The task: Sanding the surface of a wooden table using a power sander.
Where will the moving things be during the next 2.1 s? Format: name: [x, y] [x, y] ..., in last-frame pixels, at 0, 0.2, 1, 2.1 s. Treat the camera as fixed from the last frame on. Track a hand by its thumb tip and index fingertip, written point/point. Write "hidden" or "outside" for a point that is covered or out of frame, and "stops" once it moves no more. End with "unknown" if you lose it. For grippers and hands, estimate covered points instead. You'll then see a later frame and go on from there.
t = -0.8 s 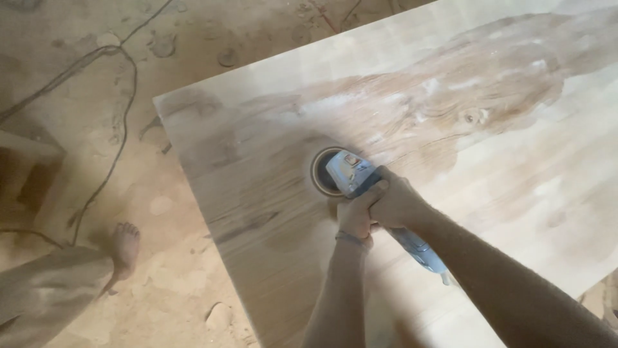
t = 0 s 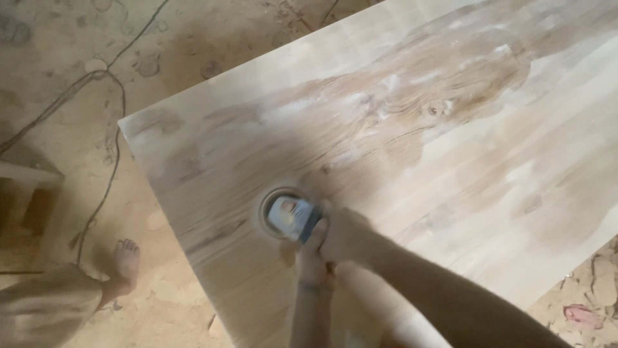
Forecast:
blue power sander: [306, 222] [367, 178] [433, 162] [425, 158]
left hand: [317, 228]/[318, 219] [384, 177]/[381, 172] [456, 167]/[440, 174] [435, 168]/[432, 179]
right hand: [318, 247]/[321, 219] [375, 201]/[372, 177] [427, 181]/[424, 173] [423, 179]/[418, 164]

